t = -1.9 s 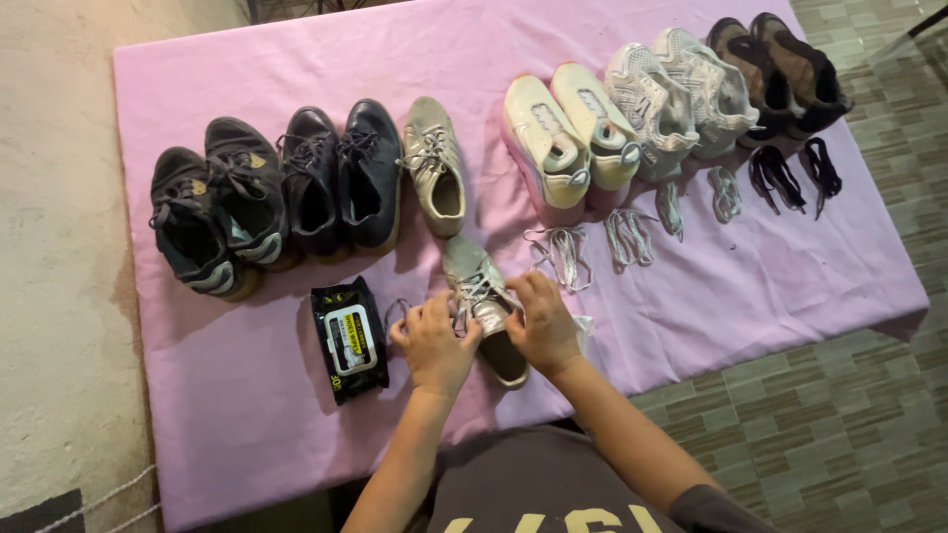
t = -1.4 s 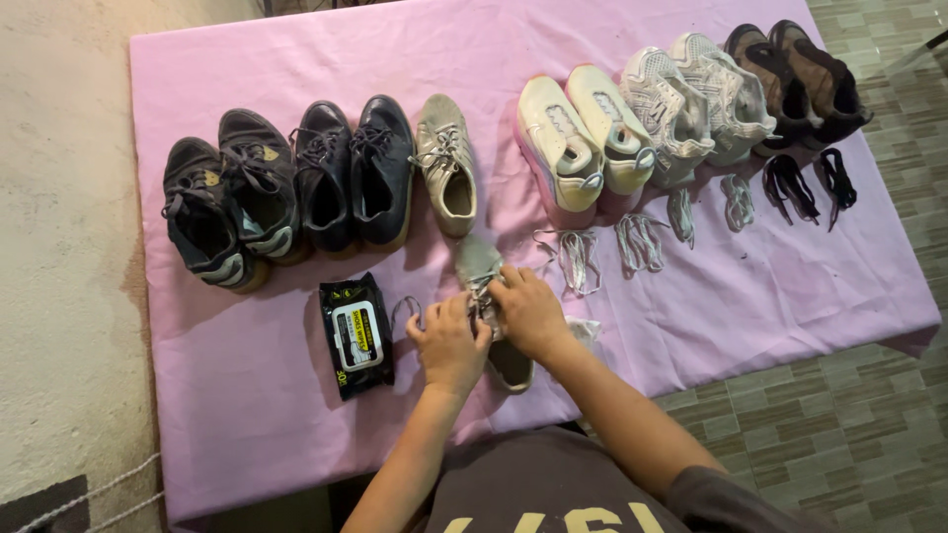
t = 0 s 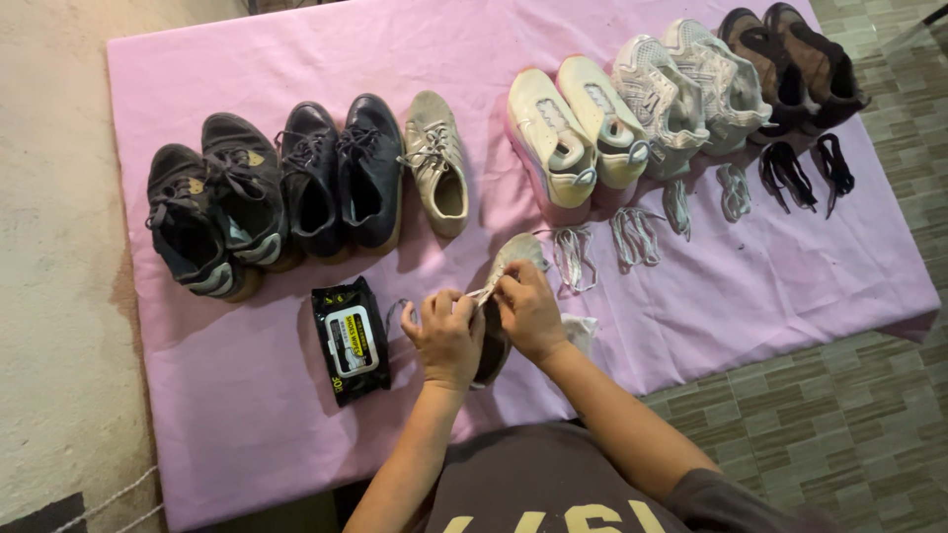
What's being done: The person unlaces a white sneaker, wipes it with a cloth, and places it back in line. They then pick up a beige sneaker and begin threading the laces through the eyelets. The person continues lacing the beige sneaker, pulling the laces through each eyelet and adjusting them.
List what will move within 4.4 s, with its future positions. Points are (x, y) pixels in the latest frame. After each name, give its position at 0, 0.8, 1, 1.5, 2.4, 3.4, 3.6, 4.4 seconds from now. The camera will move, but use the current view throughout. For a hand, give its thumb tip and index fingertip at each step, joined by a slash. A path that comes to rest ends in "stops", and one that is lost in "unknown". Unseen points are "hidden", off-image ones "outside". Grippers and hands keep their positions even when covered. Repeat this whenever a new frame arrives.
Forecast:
beige sneaker: (501, 308) (495, 311) (494, 313) (495, 317) (487, 319) (479, 314) stops
left hand: (479, 309)/(473, 306) (485, 313)/(472, 311) (484, 314)/(471, 314) (485, 318)/(473, 317) (472, 318)/(461, 318) (460, 312)/(450, 319) (462, 315)/(451, 319) (448, 308)/(438, 320)
right hand: (496, 297)/(497, 288) (500, 304)/(504, 305) (505, 303)/(511, 290) (492, 316)/(495, 308) (493, 311)/(501, 294) (518, 316)/(520, 314) (509, 307)/(515, 294) (495, 345)/(500, 340)

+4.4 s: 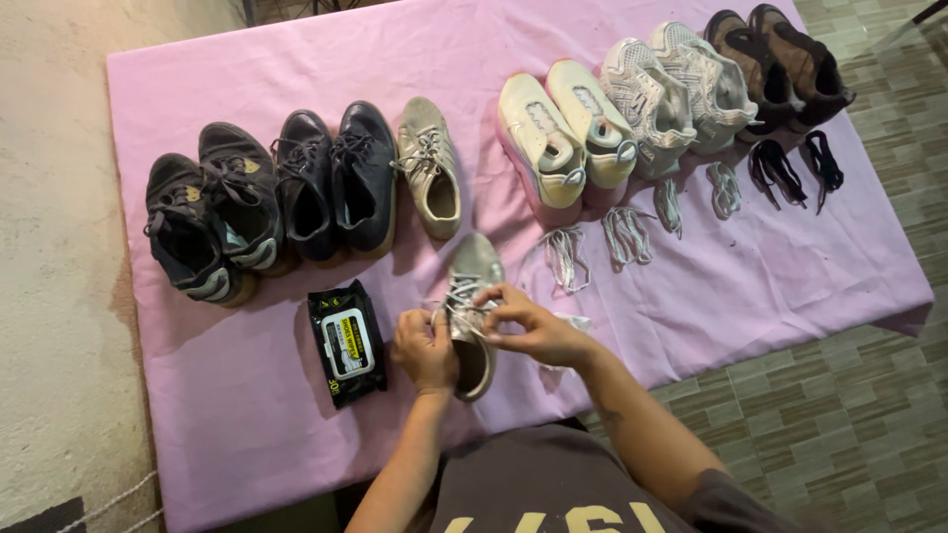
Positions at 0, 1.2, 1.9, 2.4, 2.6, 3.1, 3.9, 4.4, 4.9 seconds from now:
left hand: (442, 312)/(433, 324) (462, 323)/(452, 329) (462, 324)/(452, 331) (455, 323)/(444, 329) (461, 324)/(449, 311) (465, 318)/(467, 304) (468, 311)/(464, 310) stops
right hand: (489, 346)/(494, 342) (466, 320)/(465, 312) (483, 335)/(478, 324) (500, 333)/(503, 328) (520, 309)/(522, 302) (479, 334)/(494, 321) (498, 325)/(505, 318) (478, 322)/(480, 313) (480, 320)/(485, 315)

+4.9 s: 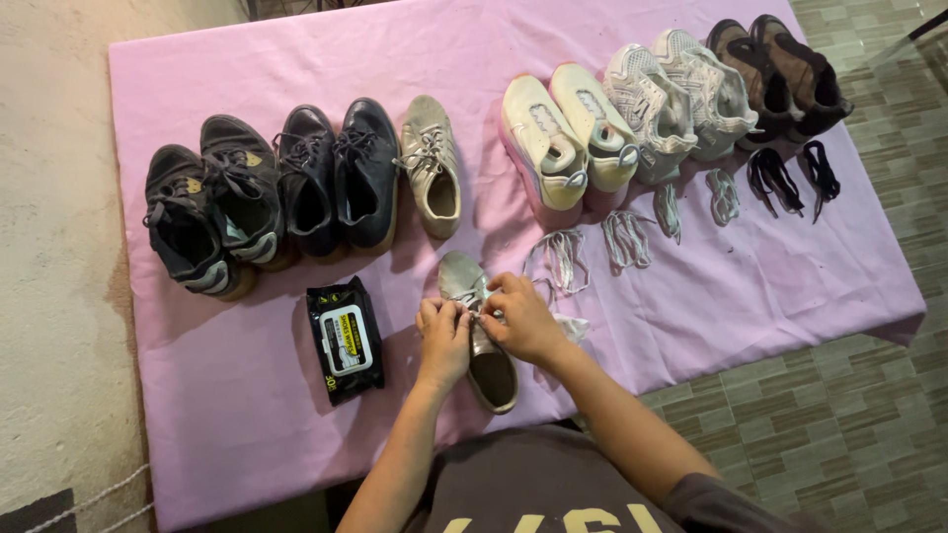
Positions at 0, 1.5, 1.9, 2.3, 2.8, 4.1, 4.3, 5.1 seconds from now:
left hand: (468, 316)/(465, 313) (459, 314)/(463, 319) (452, 313)/(452, 310) (470, 316)/(470, 308) (449, 308)/(455, 315) (462, 309)/(461, 302) (460, 317)/(455, 313) (395, 311)/(409, 306)
right hand: (485, 322)/(491, 317) (497, 332)/(498, 312) (497, 332)/(500, 309) (498, 329)/(505, 308) (502, 327)/(511, 311) (501, 329)/(504, 318) (500, 330)/(504, 319) (512, 326)/(513, 313)

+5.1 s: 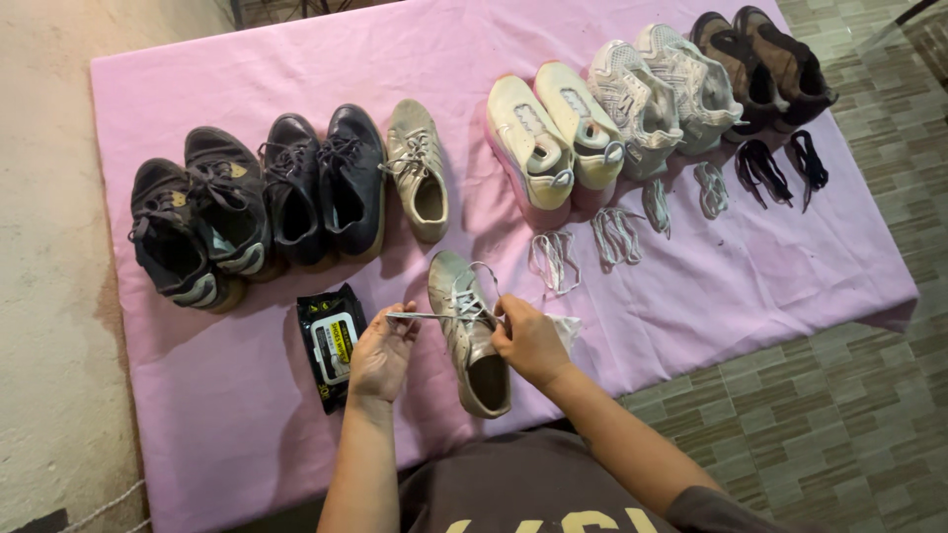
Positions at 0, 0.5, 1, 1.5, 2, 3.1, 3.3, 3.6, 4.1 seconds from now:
white shoelace: (453, 309) (460, 302) (468, 302) (466, 302) (442, 308) (461, 301) (468, 303) (472, 299) (479, 302)
left hand: (383, 316)/(396, 311) (433, 314)/(429, 312) (452, 317)/(454, 317) (449, 320)/(451, 322) (350, 313)/(348, 321) (456, 325)/(441, 322) (453, 321)/(439, 321) (447, 318)/(432, 323) (454, 319)/(444, 323)
right hand: (500, 326)/(501, 313) (492, 327)/(494, 315) (492, 328)/(494, 313) (490, 329)/(492, 314) (495, 330)/(497, 310) (483, 333)/(479, 319) (481, 329)/(494, 313) (515, 300)/(516, 293) (520, 295)/(523, 301)

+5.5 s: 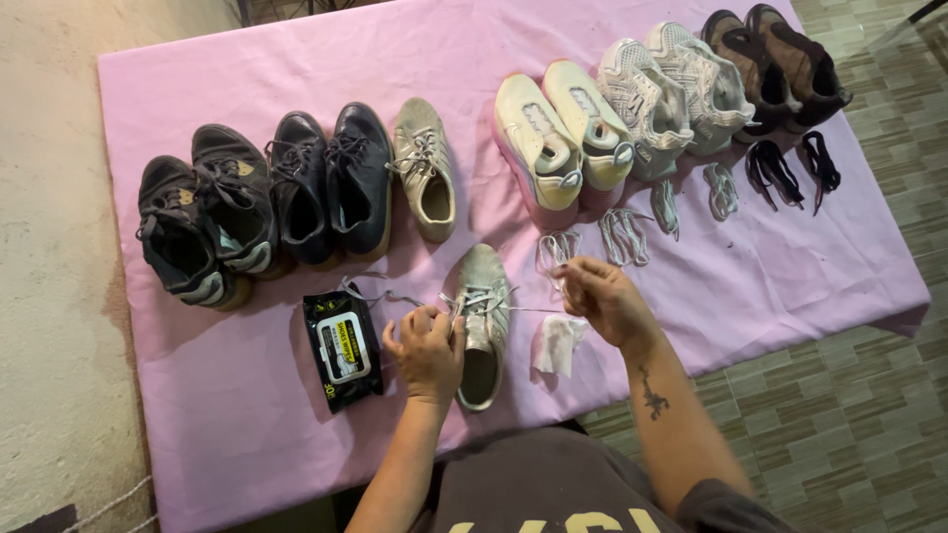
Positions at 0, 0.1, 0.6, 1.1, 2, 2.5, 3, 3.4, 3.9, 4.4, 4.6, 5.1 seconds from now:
white shoelace: (495, 303) (494, 303) (495, 308) (489, 311) (460, 304) (464, 305) (475, 301) (458, 305) (468, 310) (491, 301) (478, 305) (463, 305)
right hand: (575, 266)/(561, 277) (575, 270)/(559, 272) (609, 250)/(594, 255) (543, 309)/(556, 298) (472, 306)/(478, 299) (478, 310)/(481, 303) (499, 305)/(504, 291) (468, 316)/(472, 303) (495, 307)/(496, 300) (539, 282)/(545, 279) (511, 293)/(520, 275) (475, 313)/(475, 306)

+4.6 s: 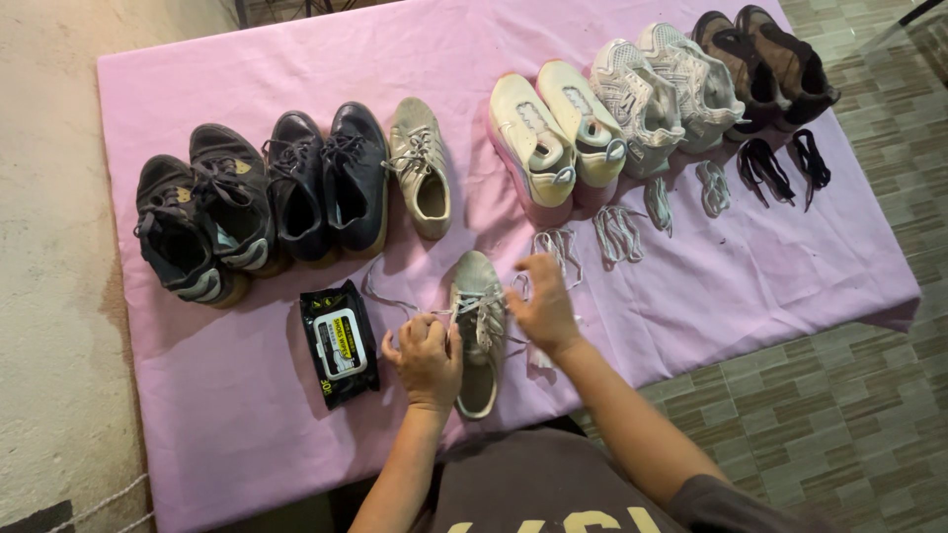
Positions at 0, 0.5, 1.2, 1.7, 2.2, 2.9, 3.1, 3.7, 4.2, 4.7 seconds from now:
beige sneaker: (477, 333) (475, 333) (471, 331) (466, 333) (461, 329) (457, 329) (458, 329) (463, 335) (467, 321) (469, 325)
white shoelace: (477, 303) (462, 304) (496, 294) (454, 305) (493, 297) (463, 298) (464, 297) (465, 297) (457, 295) (474, 289)
left hand: (455, 328)/(445, 334) (460, 328)/(447, 330) (449, 328)/(439, 334) (450, 329)/(440, 334) (439, 327)/(431, 334) (450, 315)/(450, 301) (447, 314)/(452, 299) (455, 311)/(449, 308) (419, 308)/(421, 309) (466, 308)/(456, 292)
right hand: (510, 292)/(519, 274) (474, 312)/(474, 304) (560, 268)/(574, 256) (455, 322)/(461, 307) (536, 280)/(544, 285) (462, 332)/(474, 313) (464, 336)/(471, 312) (487, 323)/(490, 305) (499, 312)/(501, 300) (488, 326)/(487, 309)

